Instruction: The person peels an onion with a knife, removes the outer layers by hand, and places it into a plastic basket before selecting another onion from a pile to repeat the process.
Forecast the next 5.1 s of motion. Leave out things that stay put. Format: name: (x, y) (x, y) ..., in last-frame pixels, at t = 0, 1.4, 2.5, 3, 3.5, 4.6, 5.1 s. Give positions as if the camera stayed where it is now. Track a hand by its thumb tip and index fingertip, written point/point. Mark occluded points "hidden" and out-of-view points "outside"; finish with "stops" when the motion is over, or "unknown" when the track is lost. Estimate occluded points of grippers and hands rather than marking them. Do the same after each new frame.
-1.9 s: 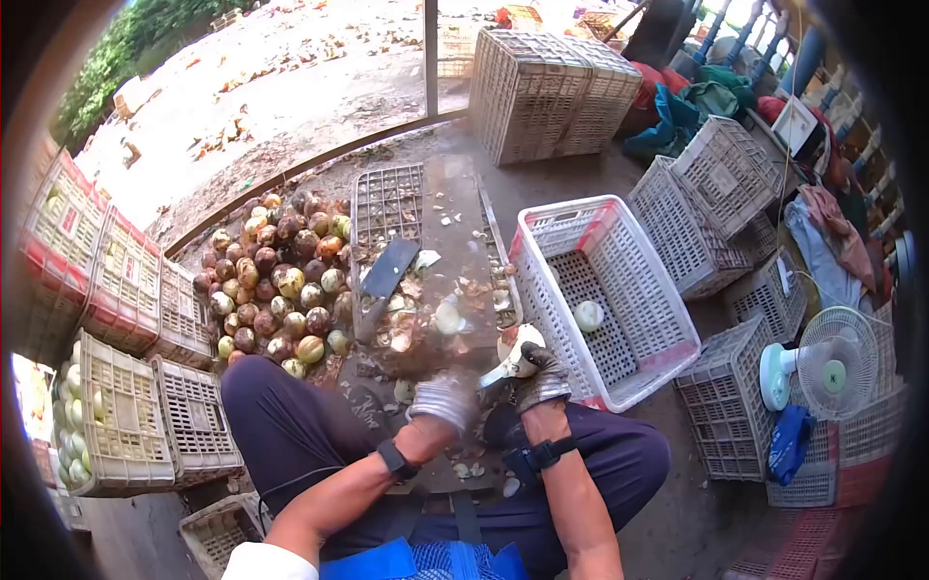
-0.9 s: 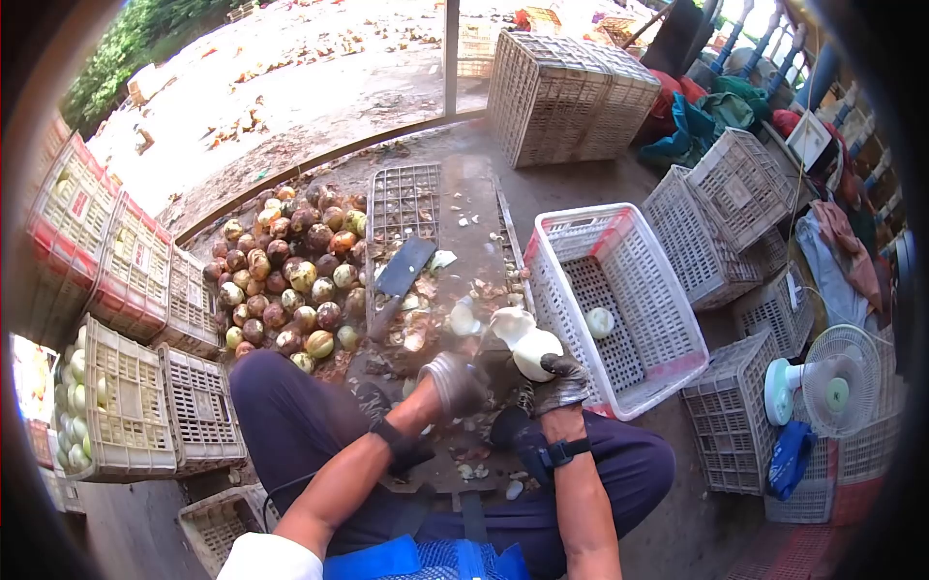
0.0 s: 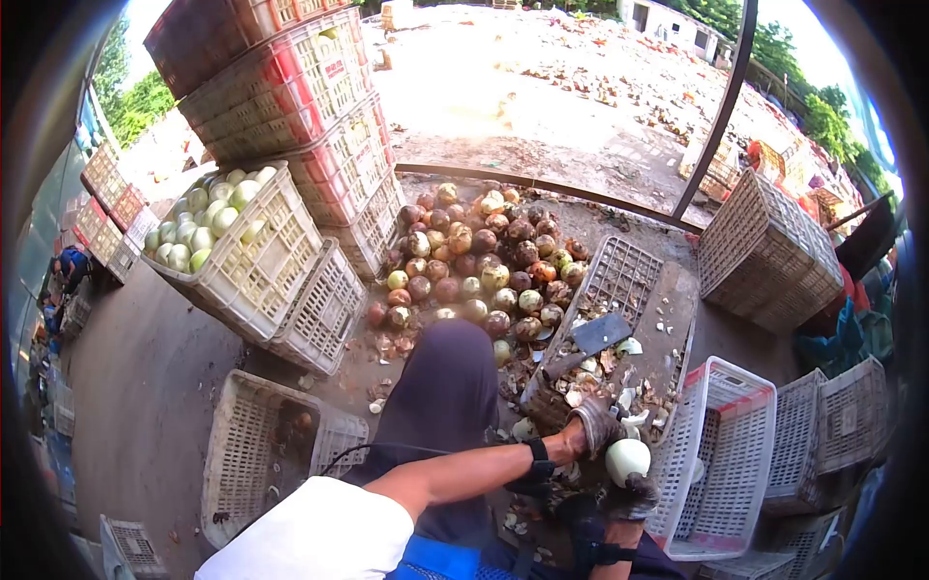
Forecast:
white peeled onion: (627, 463) (611, 474) (650, 477) (643, 472) (658, 478) (705, 515) hidden
small paring knife: (617, 420) (633, 434) hidden hidden hidden hidden hidden
left hand: (613, 426)/(618, 424) (613, 446)/(623, 431) (613, 399)/(617, 378) (626, 406)/(630, 398) (616, 432)/(614, 412) (344, 323)/(348, 282) (276, 381)/(274, 364)
right hand: (633, 479)/(632, 450) (619, 470)/(619, 452) (668, 488)/(657, 464) (661, 481)/(653, 463) (677, 488)/(667, 468) (726, 514)/(722, 501) (710, 496)/(706, 484)

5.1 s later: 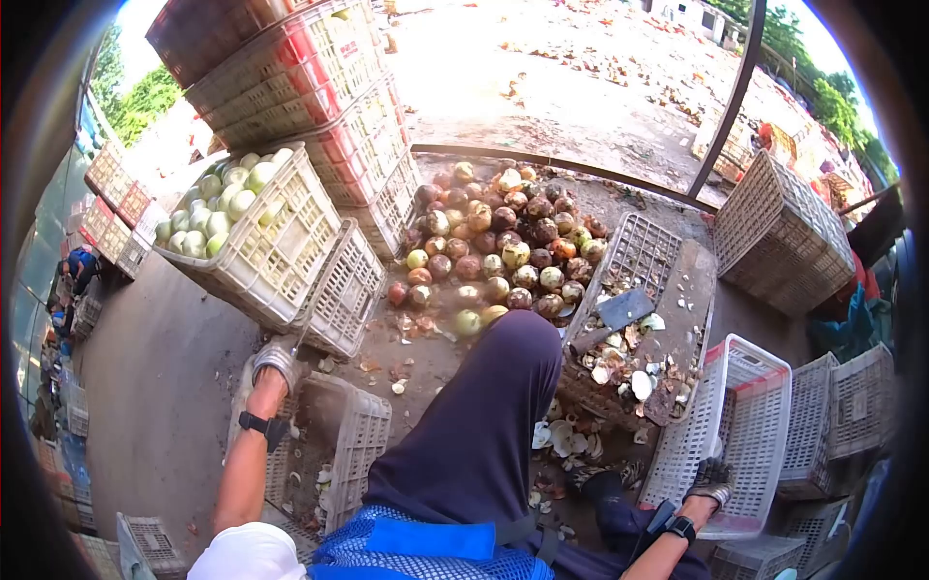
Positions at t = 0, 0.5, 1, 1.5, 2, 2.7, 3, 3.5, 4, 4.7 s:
small paring knife: hidden hidden hidden hidden hidden hidden hidden (668, 413) (621, 443) (608, 430)
large yellow-green onion: (493, 315) (493, 315) (493, 315) (493, 315) (504, 324) (523, 281) (604, 255) (678, 436) (655, 443) (662, 442)
left hand: (302, 363)/(299, 346) (582, 311)/(592, 296) (638, 343)/(642, 331) (492, 303)/(489, 304) (513, 320)/(500, 320) (525, 293)/(524, 269) (597, 285)/(614, 236) (642, 456)/(683, 419) (598, 454)/(614, 430) (588, 436)/(591, 428)
right hand: (730, 473)/(726, 461) (674, 399)/(668, 397) (656, 391)/(661, 387) (654, 388)/(659, 385) (654, 388)/(659, 385) (659, 388)/(663, 384) (652, 349)/(655, 334) (658, 457)/(687, 417) (637, 453)/(665, 422) (645, 444)/(669, 430)

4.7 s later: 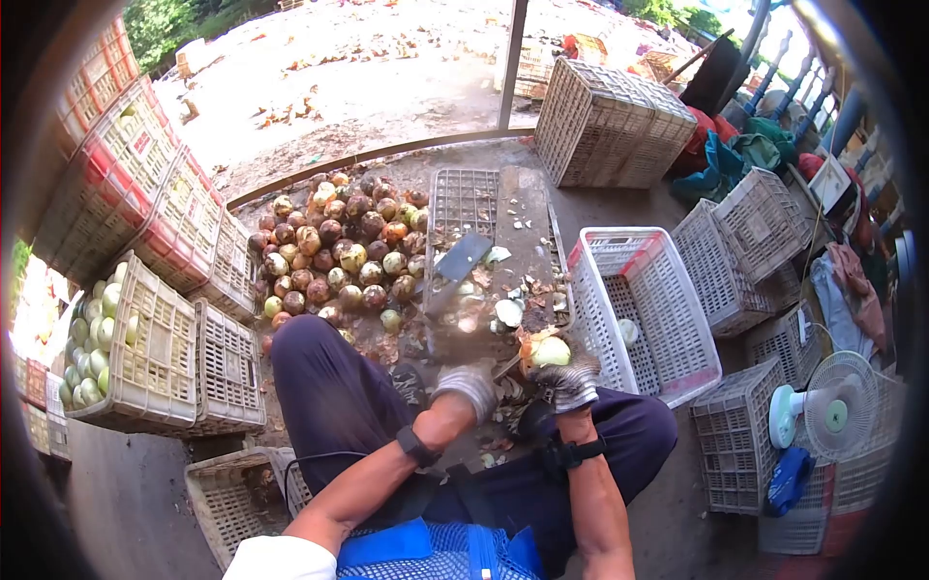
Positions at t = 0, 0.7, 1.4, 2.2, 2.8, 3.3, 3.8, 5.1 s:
small paring knife: (505, 368) (504, 369) (501, 370) (522, 382) (530, 380) (523, 398) (528, 344) (495, 275)
large yellow-green onion: (547, 354) (505, 368) (528, 358) (557, 357) (560, 373) (555, 421) (541, 400) (527, 381)
left hand: (489, 383)/(488, 374) (494, 377)/(495, 347) (507, 379)/(498, 366) (511, 406)/(501, 394) (500, 392)/(496, 384) (498, 404)/(499, 395) (516, 393)/(518, 376) (509, 346)/(506, 338)
right hand: (527, 364)/(547, 340) (491, 387)/(514, 329) (512, 386)/(530, 338) (544, 359)/(567, 340) (541, 390)/(569, 352) (561, 457)/(546, 400) (559, 421)/(529, 387) (519, 403)/(542, 354)

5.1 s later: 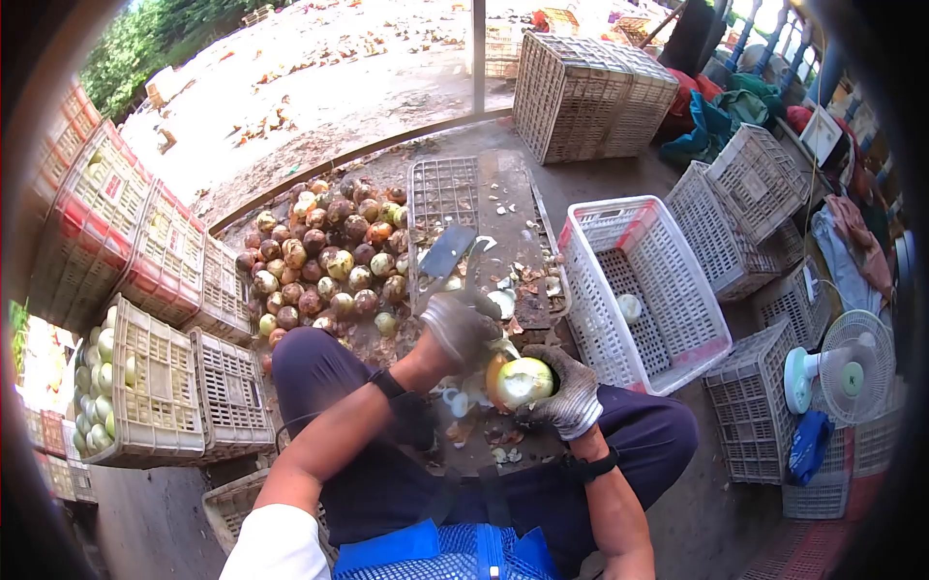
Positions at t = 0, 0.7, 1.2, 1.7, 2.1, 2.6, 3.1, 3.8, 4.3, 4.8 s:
small paring knife: (473, 271) (495, 296) (541, 344) (532, 365) (528, 365) (546, 368) (541, 356) (533, 346) (532, 346) (518, 320)
large yellow-green onion: (518, 381) (537, 345) (562, 334) (564, 344) (581, 347) (588, 347) (580, 353) (580, 357) (572, 351) (568, 365)
left hand: (496, 346)/(493, 337) (515, 361)/(521, 339) (530, 366)/(532, 350) (514, 399)/(516, 380) (487, 413)/(492, 386) (512, 373)/(514, 365) (520, 365)/(518, 357) (509, 383)/(514, 376) (513, 360)/(515, 353) (488, 358)/(501, 346)
right hand: (511, 408)/(531, 352) (544, 372)/(561, 318) (546, 353)/(569, 314) (547, 368)/(573, 320) (573, 371)/(590, 325) (602, 354)/(593, 324) (592, 362)/(577, 335) (602, 370)/(574, 334) (581, 358)/(567, 331) (574, 385)/(566, 336)

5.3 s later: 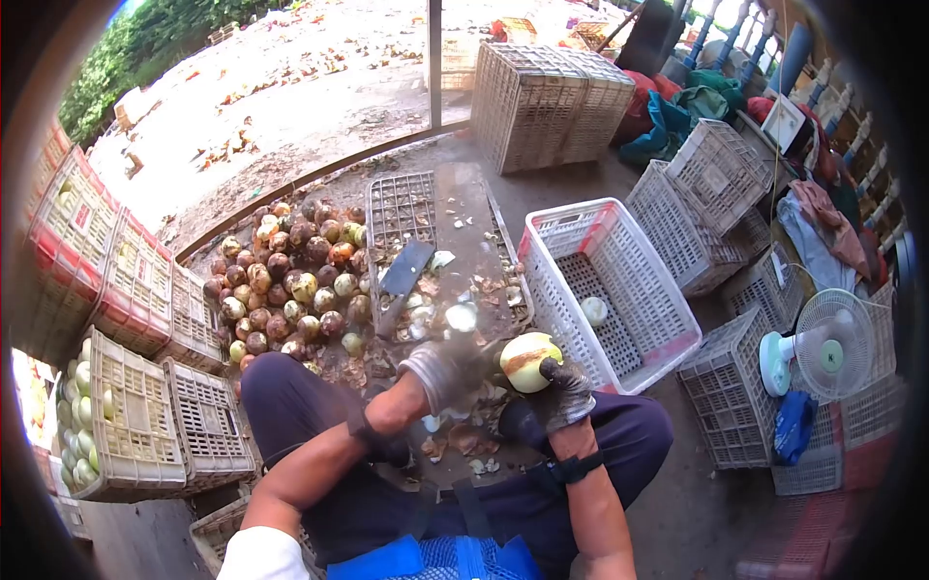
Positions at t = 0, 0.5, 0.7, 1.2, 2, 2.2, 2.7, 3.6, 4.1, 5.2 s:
small paring knife: (491, 348) (507, 383) (511, 380) (504, 382) (498, 387) (500, 385) (497, 387) (503, 378) (506, 367) (492, 304)
large yellow-green onion: (530, 361) (527, 358) (528, 361) (526, 358) (532, 360) (540, 360) (542, 365) (526, 377) (527, 373) (514, 379)
left hand: (478, 377)/(482, 367) (478, 394)/(481, 381) (483, 390)/(483, 377) (478, 402)/(488, 388) (469, 410)/(468, 390) (470, 401)/(472, 385) (463, 388)/(476, 379) (480, 378)/(478, 366) (480, 393)/(486, 387) (474, 354)/(478, 343)
right hand: (549, 368)/(528, 343) (548, 373)/(524, 348) (550, 375)/(522, 351) (507, 365)/(531, 337) (530, 382)/(534, 354) (544, 380)/(538, 354) (561, 377)/(536, 353) (564, 374)/(516, 358) (559, 374)/(517, 355) (540, 383)/(502, 363)

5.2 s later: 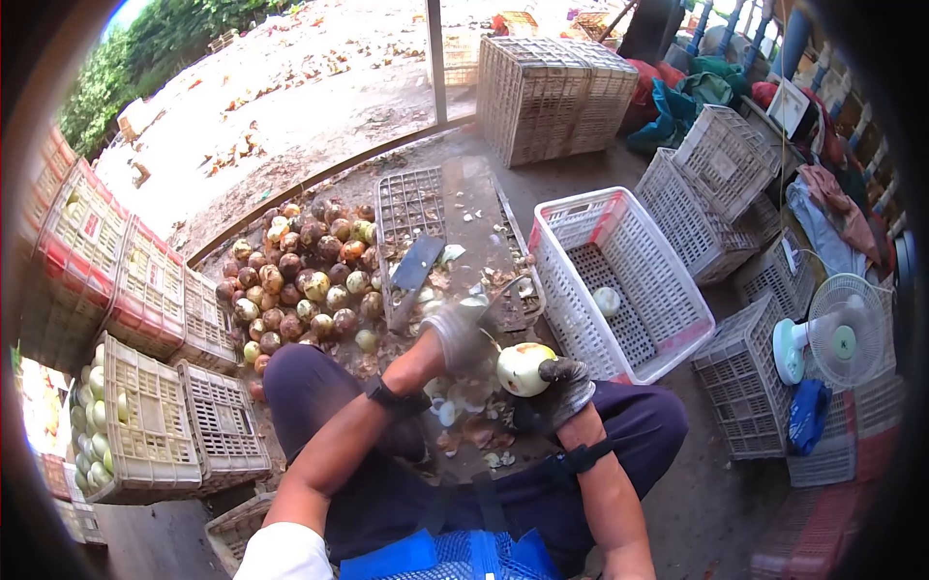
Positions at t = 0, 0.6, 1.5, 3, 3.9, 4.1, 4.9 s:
small paring knife: (502, 294) (503, 376) (505, 363) hidden (516, 379) (503, 370) (499, 338)
left hand: (485, 346)/(489, 334) (480, 372)/(488, 367) (488, 368)/(495, 359) (497, 371)/(498, 350) (487, 377)/(493, 366) (477, 368)/(493, 350) (478, 361)/(481, 348)
right hand: (551, 372)/(513, 353) (549, 375)/(521, 351) (533, 380)/(525, 342) (505, 387)/(528, 335) (524, 397)/(522, 344) (529, 414)/(518, 358) (523, 417)/(522, 355)

